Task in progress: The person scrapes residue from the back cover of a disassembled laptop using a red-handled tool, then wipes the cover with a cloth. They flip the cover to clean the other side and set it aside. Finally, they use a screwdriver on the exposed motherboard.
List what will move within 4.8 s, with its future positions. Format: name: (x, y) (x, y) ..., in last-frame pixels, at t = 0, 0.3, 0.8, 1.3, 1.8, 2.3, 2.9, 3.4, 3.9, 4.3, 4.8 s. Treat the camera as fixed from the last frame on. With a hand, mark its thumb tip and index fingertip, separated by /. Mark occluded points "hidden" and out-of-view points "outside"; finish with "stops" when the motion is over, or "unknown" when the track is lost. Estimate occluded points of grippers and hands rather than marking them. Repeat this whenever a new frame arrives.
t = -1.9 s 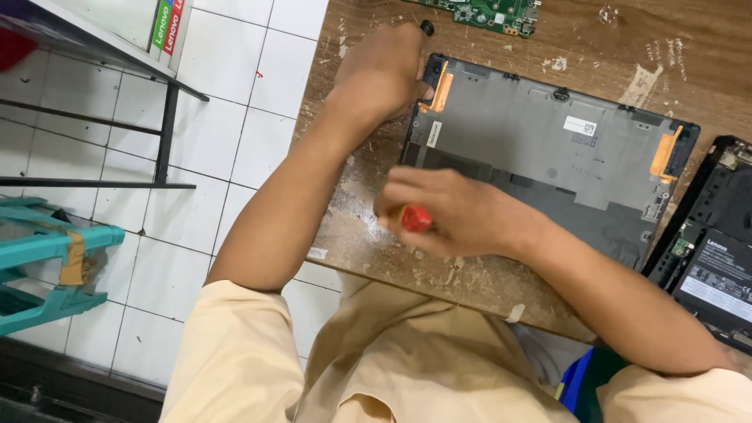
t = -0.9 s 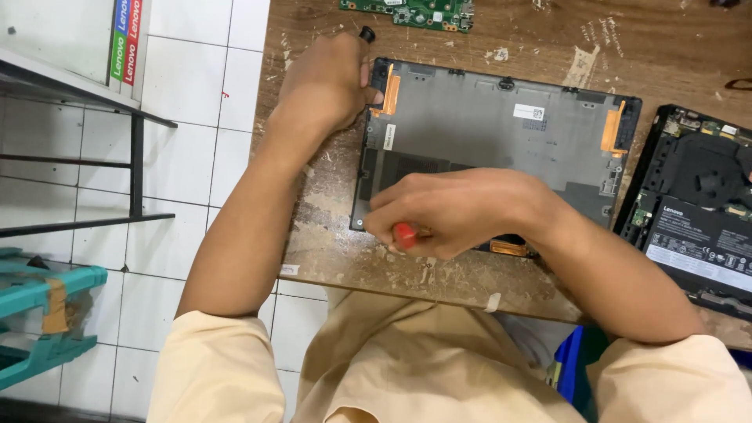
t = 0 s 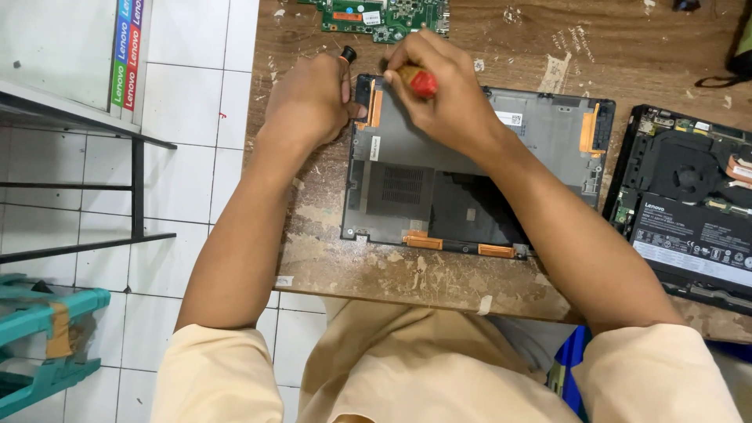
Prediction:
red-tipped wooden brush: (414, 79) (411, 86) (404, 81) (473, 46) (463, 45) (489, 35) (529, 49) (537, 51) (513, 57) (514, 42) (594, 72)
orange and black screwdriver: (345, 59) (345, 57) (345, 59) (345, 57) (345, 57) (346, 55) (347, 57) (354, 54) (329, 87) stops
left hand: (360, 113)/(344, 105) (360, 114)/(346, 106) (359, 114)/(344, 108) (359, 112)/(342, 111) (358, 110)/(343, 109) (359, 109)/(342, 110) (353, 108)/(339, 108) (374, 116)/(354, 104) (444, 154)/(449, 80) stops
right hand: (386, 75)/(395, 75) (376, 96)/(382, 94) (376, 88)/(384, 93) (472, 76)/(477, 61) (451, 78)/(448, 83) (478, 72)/(478, 74) (530, 81)/(560, 87) (544, 85)/(553, 89) (494, 92)/(487, 92) (494, 73)/(509, 78) (570, 97)/(576, 105)

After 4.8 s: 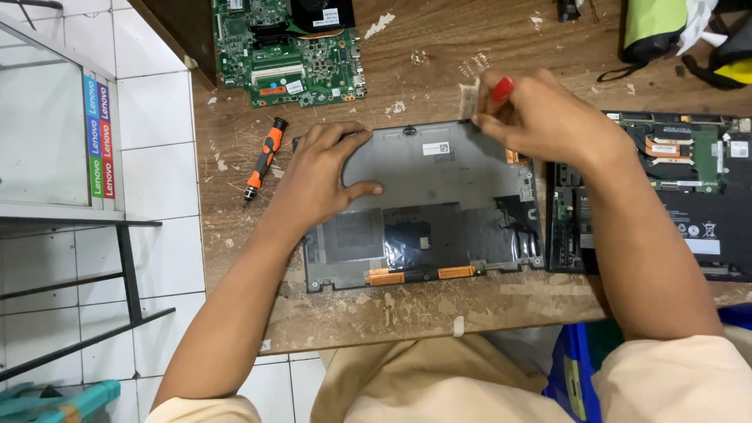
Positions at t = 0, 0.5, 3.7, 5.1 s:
red-tipped wooden brush: (496, 99) (530, 109) (540, 114) (560, 121)
left hand: (382, 192)/(370, 133) (409, 159)/(404, 125) (407, 25)/(411, 35) (422, 126)/(429, 124)
right hand: (482, 123)/(490, 129) (495, 122)/(500, 122) (524, 111)/(532, 121) (532, 138)/(528, 139)

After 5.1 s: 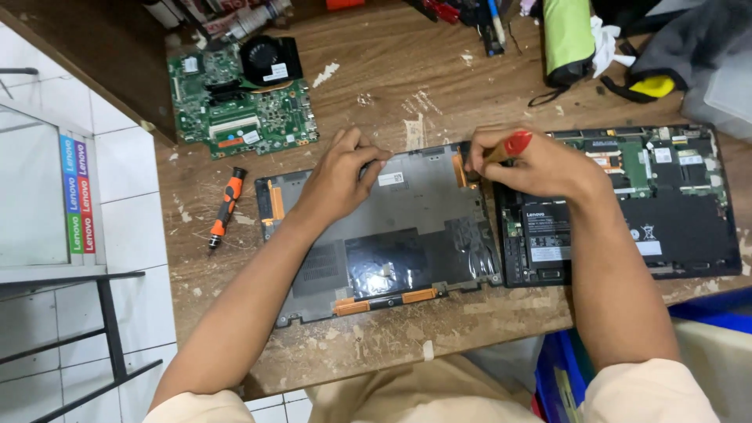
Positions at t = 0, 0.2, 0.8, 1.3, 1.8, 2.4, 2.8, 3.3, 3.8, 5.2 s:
red-tipped wooden brush: (503, 150) (501, 136) (477, 156) (492, 139) (512, 134) (481, 127) (455, 153) (456, 155) (463, 150) (446, 158)
right hand: (481, 167)/(477, 168) (478, 152)/(477, 152) (462, 177)/(458, 176) (473, 160)/(472, 153) (478, 149)/(480, 148) (453, 149)/(468, 150) (426, 158)/(425, 154) (430, 157)/(433, 159) (444, 147)/(443, 148) (436, 159)/(442, 157)

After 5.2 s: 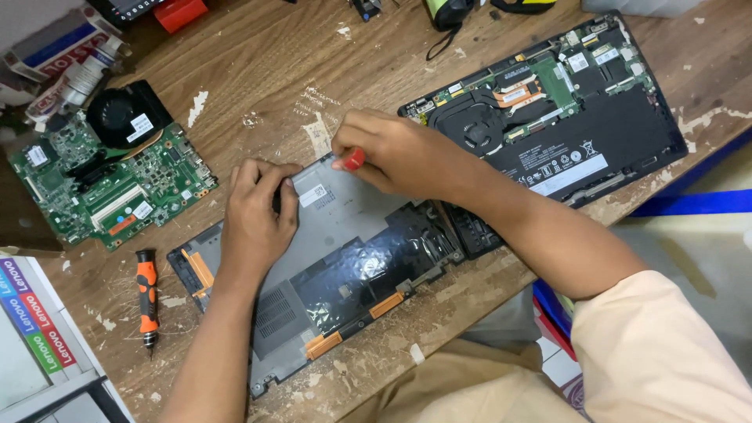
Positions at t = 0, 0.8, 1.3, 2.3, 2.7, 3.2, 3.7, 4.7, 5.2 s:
red-tipped wooden brush: (350, 160) (352, 168) (346, 171) (344, 157) (358, 130) (386, 110) (393, 118) (361, 150) (358, 145)
right hand: (341, 164)/(345, 161) (344, 160)/(341, 154) (349, 161)/(341, 158) (351, 154)/(340, 153) (364, 133)/(361, 139) (373, 132)/(382, 142) (384, 145)/(380, 139) (340, 161)/(324, 143) (338, 156)/(324, 142)

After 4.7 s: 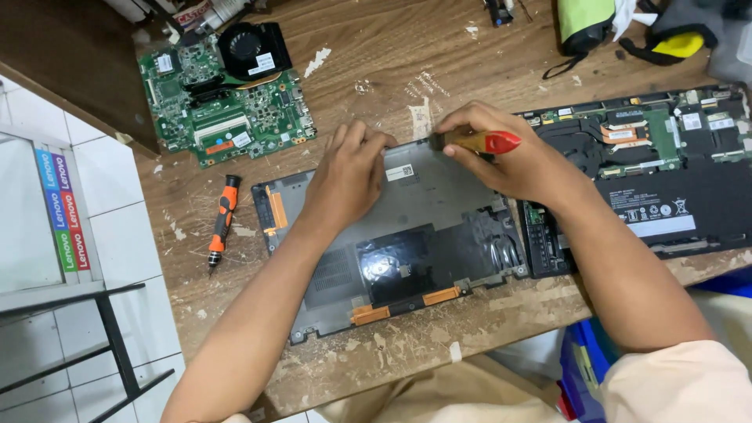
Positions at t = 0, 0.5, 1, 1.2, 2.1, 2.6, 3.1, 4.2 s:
red-tipped wooden brush: (474, 142) (475, 137) (480, 128) (490, 123) (517, 132) (514, 141) (510, 127) (503, 126)
left hand: (375, 157)/(391, 149) (376, 153)/(391, 149) (374, 157)/(392, 150) (375, 155)/(392, 153) (394, 157)/(395, 147) (389, 153)/(395, 148) stops
right hand: (448, 147)/(441, 126) (450, 142)/(443, 124) (451, 139)/(448, 121) (453, 130)/(454, 118) (497, 157)/(495, 155) (493, 162)/(487, 161) (480, 143)/(482, 136) (475, 140)/(476, 133)

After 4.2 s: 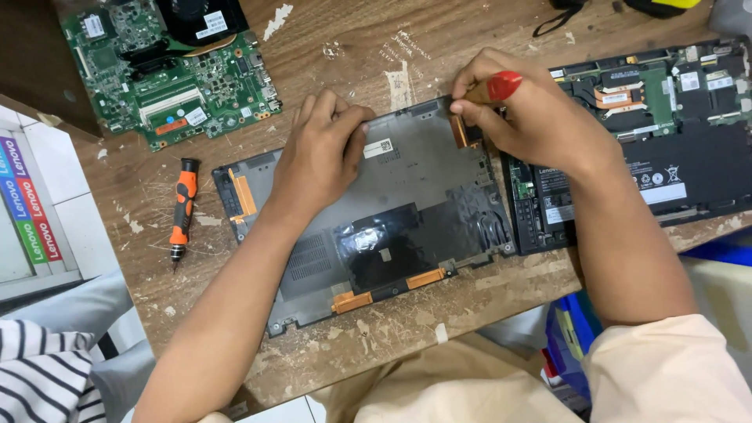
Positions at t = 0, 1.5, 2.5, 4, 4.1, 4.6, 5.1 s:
red-tipped wooden brush: (488, 92) (466, 98) (510, 53) (552, 106) stops
gray and yellow cloth: (670, 6) (670, 6) (670, 6) (638, 186) (545, 180) (417, 223) (329, 252)
left hand: (363, 126)/(370, 118) (362, 128)/(366, 120) (363, 128)/(368, 117) (301, 130)/(310, 123) (271, 157)/(280, 147) (215, 177)/(239, 158) (184, 195)/(231, 188)
right hand: (457, 109)/(459, 101) (429, 117)/(434, 107) (507, 86)/(519, 44) (560, 96)/(570, 69) (525, 106)/(532, 83) (376, 179)/(357, 146) (295, 258)/(275, 257)

